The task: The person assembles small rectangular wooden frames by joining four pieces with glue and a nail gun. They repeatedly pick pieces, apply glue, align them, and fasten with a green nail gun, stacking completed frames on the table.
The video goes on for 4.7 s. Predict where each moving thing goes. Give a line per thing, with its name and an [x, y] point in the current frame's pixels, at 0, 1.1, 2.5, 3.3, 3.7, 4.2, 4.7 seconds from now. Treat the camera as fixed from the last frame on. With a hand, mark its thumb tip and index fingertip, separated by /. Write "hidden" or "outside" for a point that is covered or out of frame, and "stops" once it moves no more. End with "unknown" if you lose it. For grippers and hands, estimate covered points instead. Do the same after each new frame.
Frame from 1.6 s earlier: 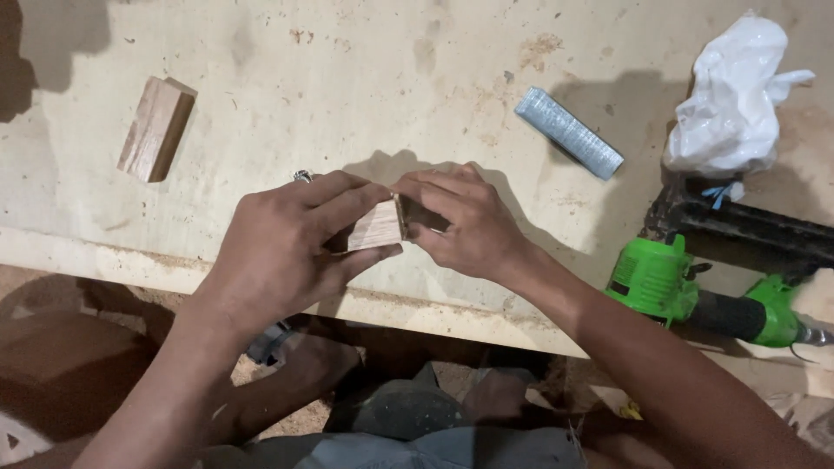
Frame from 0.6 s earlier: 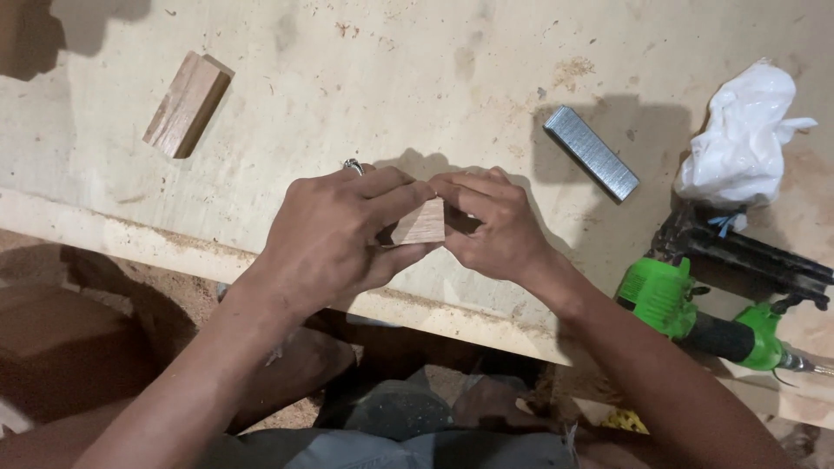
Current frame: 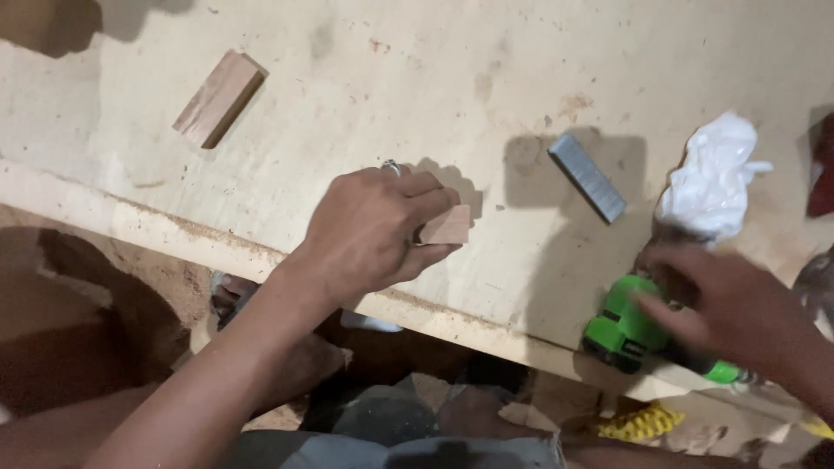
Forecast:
small wooden frame: [443, 225] [446, 220] [450, 218] [440, 214] [409, 193] [414, 188] [454, 198]
green nail gun: [652, 319] [673, 251] [470, 353] [673, 377] [722, 382] outside outside
left hand: [457, 249]/[435, 223] [460, 242]/[420, 230] [463, 235]/[451, 221] [471, 231]/[472, 208] [417, 157]/[386, 131] [410, 169]/[336, 55] [471, 275]/[450, 150]
right hand: [639, 303]/[645, 264] [680, 290]/[674, 255] [641, 257]/[634, 234] [744, 356]/[713, 283] [707, 375]/[685, 311] [722, 307]/[732, 238] [687, 144]/[722, 141]

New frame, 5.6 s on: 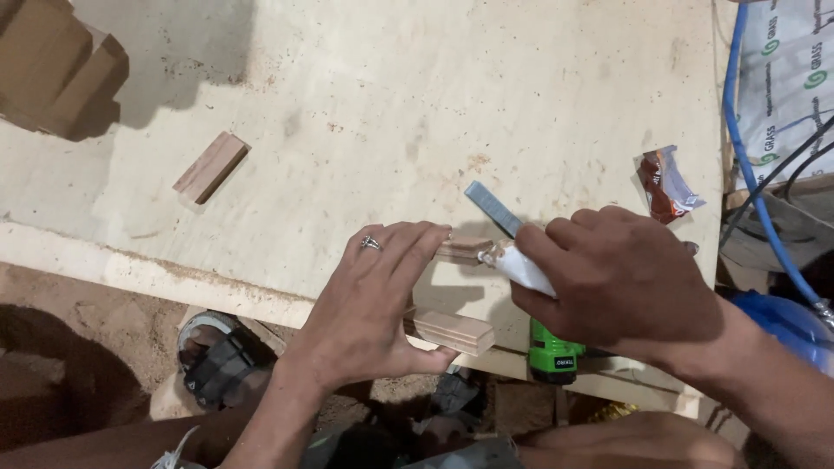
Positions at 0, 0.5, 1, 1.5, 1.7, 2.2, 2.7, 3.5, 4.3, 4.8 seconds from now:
small wooden frame: [443, 293] [435, 278] [430, 264] [384, 229] [376, 223] [394, 223] [402, 231] [389, 249] stops
short plywood piece: [211, 167] [211, 167] [211, 167] [211, 167] [211, 167] [225, 159] [309, 204] [384, 241] [382, 247] [384, 248]
white glue bag: [532, 270] [559, 302] [535, 308] [595, 187] [616, 199] stops
left hand: [462, 366]/[446, 230] [449, 347]/[428, 216] [444, 331]/[417, 205] [370, 274]/[390, 183] [358, 273]/[393, 191] [251, 179]/[217, 142] [280, 182]/[331, 175] [387, 268]/[392, 225] [396, 273]/[399, 225] [396, 272]/[398, 225]
right hand: [510, 281]/[529, 243] [536, 326]/[548, 284] [518, 335]/[528, 300] [572, 196]/[610, 184] [481, 208]/[496, 171] [407, 242]/[407, 208] [409, 248]/[403, 205] [375, 264]/[380, 237] [377, 266]/[385, 249] [373, 268]/[379, 236]

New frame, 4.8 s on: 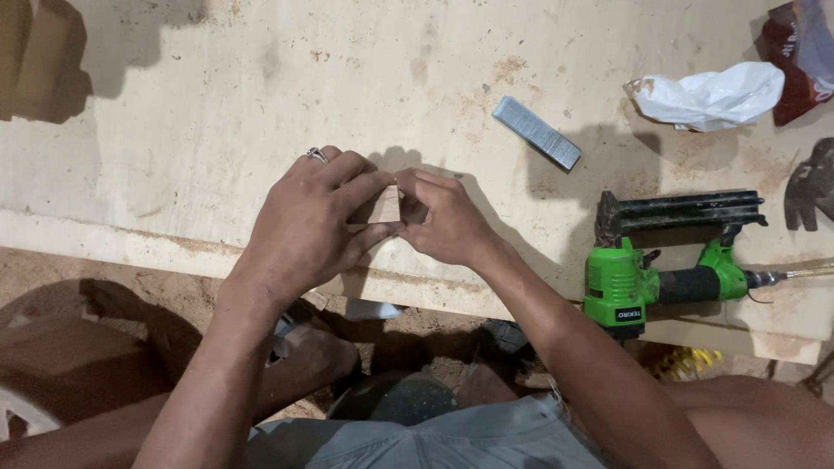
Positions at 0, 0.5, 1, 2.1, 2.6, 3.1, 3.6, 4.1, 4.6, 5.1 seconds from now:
small wooden frame: [395, 208] [394, 208] [389, 211] [395, 213] [401, 206] [399, 212] [402, 205] [405, 205] [375, 159] [363, 208]
green nail gun: [665, 264] [665, 264] [665, 264] hidden [484, 152] [471, 152] [486, 135] [468, 129] [534, 200] [519, 216]
left hand: [397, 234]/[391, 177] [401, 235]/[393, 178] [402, 236]/[394, 193] [407, 225]/[390, 207] [414, 233]/[399, 197] [415, 231]/[406, 196] [407, 224]/[393, 210] [417, 233]/[404, 192] [385, 139]/[338, 61] [339, 221]/[319, 191]
right hand: [377, 227]/[380, 189] [382, 224]/[379, 190] [665, 304]/[632, 236] unknown

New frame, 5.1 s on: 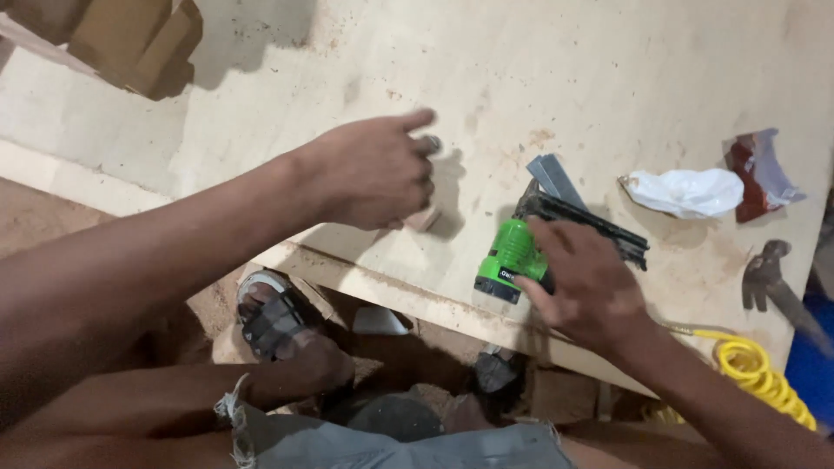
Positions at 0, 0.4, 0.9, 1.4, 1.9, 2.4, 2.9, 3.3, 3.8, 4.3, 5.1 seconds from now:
small wooden frame: [422, 215] [402, 212] [395, 211] [392, 208] [393, 206] [392, 206] [392, 205] [398, 203] stops
green nail gun: [541, 248] [561, 251] [561, 251] [561, 251] [561, 251] [561, 251] [561, 251] [561, 251] [548, 249] [520, 166] [486, 149]
left hand: [401, 221]/[387, 195] [388, 222]/[372, 199] [404, 228]/[403, 197] [406, 226]/[406, 186] [404, 224]/[406, 183] [403, 224]/[408, 183] [395, 223]/[405, 184] [397, 222]/[409, 185] [400, 215]/[412, 201] [394, 210]/[404, 213] [399, 208]/[393, 221]
right hand: [518, 285]/[526, 218] [409, 224]/[413, 193] [402, 219]/[399, 199] [411, 218]/[404, 193] [415, 218]/[407, 196] [401, 221]/[404, 195] [399, 222]/[406, 191] [482, 233]/[485, 188] [548, 299]/[557, 228] [528, 239]/[495, 173] [502, 225]/[475, 182]

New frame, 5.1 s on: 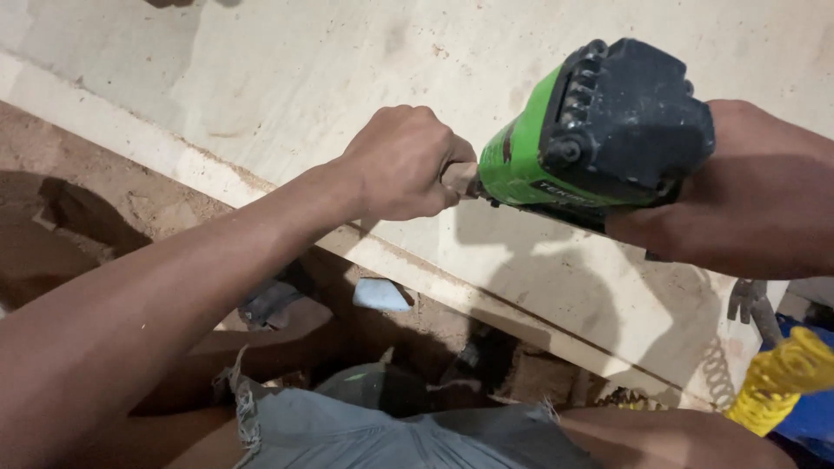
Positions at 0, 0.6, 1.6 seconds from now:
right hand: [596, 221]/[561, 167] [602, 208]/[564, 162] [613, 218]/[581, 156]

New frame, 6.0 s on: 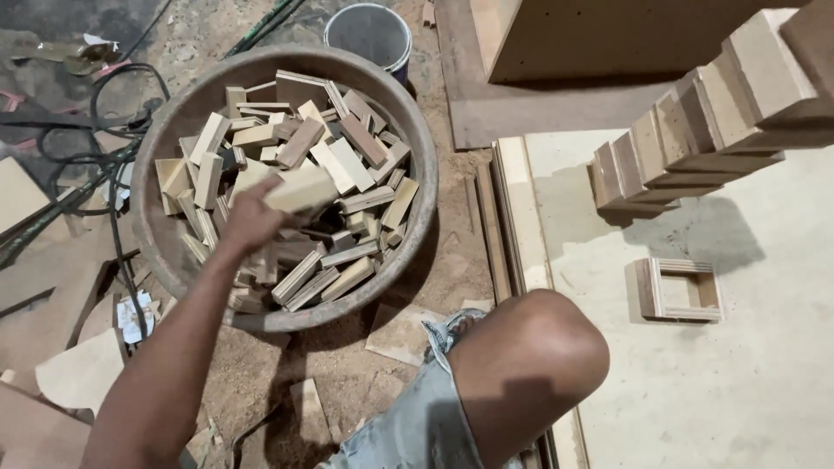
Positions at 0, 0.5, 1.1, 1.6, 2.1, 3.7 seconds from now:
small wooden frame: [680, 289] [680, 289] [680, 289] [680, 289] [691, 290] [661, 235]
handful of plywood pieces: [293, 193] [220, 135] [658, 257] [649, 364] [630, 353] [630, 353]
left hand: [299, 225]/[294, 190] [224, 151]/[206, 129] [651, 289]/[698, 264] [638, 370]/[708, 330] [676, 331]/[705, 280] [450, 180]/[434, 178]

